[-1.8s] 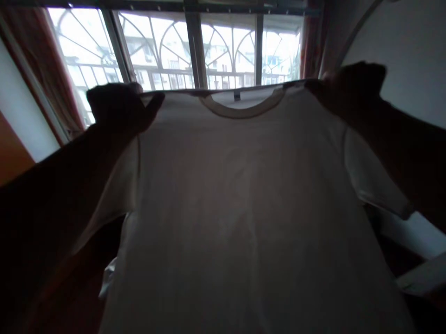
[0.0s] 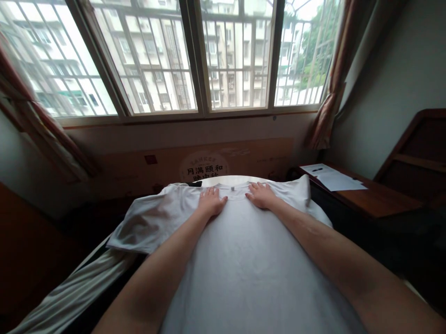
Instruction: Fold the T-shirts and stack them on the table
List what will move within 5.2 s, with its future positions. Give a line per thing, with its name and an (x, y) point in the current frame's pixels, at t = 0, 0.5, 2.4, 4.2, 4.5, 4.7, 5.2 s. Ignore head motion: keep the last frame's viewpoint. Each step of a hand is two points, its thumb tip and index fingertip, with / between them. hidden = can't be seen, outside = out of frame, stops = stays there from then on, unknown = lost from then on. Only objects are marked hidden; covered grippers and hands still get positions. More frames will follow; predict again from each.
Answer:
white T-shirt: (247, 260) (246, 274) outside outside outside outside outside
right hand: (246, 194)/(249, 186) (246, 223)/(246, 200) unknown

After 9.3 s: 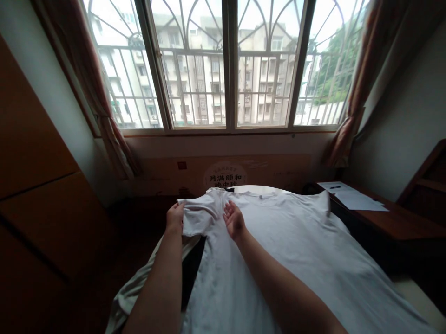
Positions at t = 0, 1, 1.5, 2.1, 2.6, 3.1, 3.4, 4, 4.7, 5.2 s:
left hand: (187, 203)/(187, 201) (213, 216)/(220, 210) (212, 236)/(217, 234) (225, 218)/(225, 219) (238, 236)/(235, 236) (236, 226)/(236, 222) (240, 228)/(232, 212) (240, 227)/(231, 213) (246, 232)/(240, 218) (242, 226)/(238, 215)

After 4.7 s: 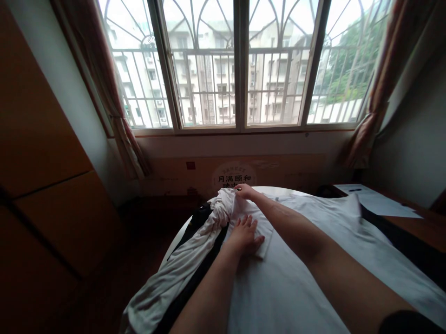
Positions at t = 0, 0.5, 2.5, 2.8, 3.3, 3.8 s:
left hand: (265, 237)/(257, 220) (260, 229)/(254, 217) (258, 227)/(251, 214) (256, 227)/(252, 215) (335, 235)/(334, 227) (381, 238)/(377, 241)
right hand: (232, 190)/(234, 188) (251, 187)/(247, 180) unknown

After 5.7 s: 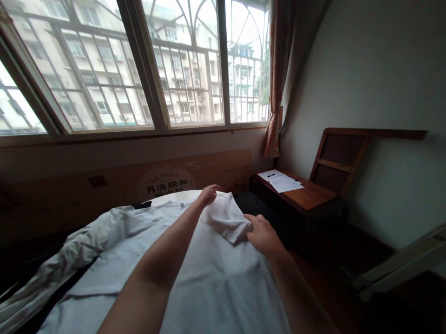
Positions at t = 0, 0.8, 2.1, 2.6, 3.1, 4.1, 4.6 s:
left hand: (217, 195)/(222, 191) (201, 211)/(208, 207) (232, 239)/(235, 236) (233, 240)/(232, 240) (238, 243)/(242, 232) (249, 263)/(253, 238) (230, 228)/(238, 224)

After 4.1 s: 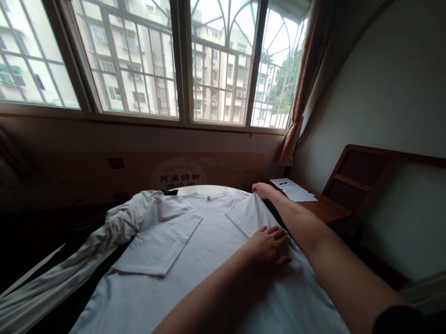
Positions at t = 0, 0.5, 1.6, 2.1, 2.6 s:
left hand: (291, 262)/(292, 238) (269, 224)/(273, 222) (270, 236)/(266, 223) (266, 238)/(256, 227) outside
right hand: (256, 193)/(253, 194) (275, 203)/(269, 198) (307, 286)/(296, 275) outside unknown

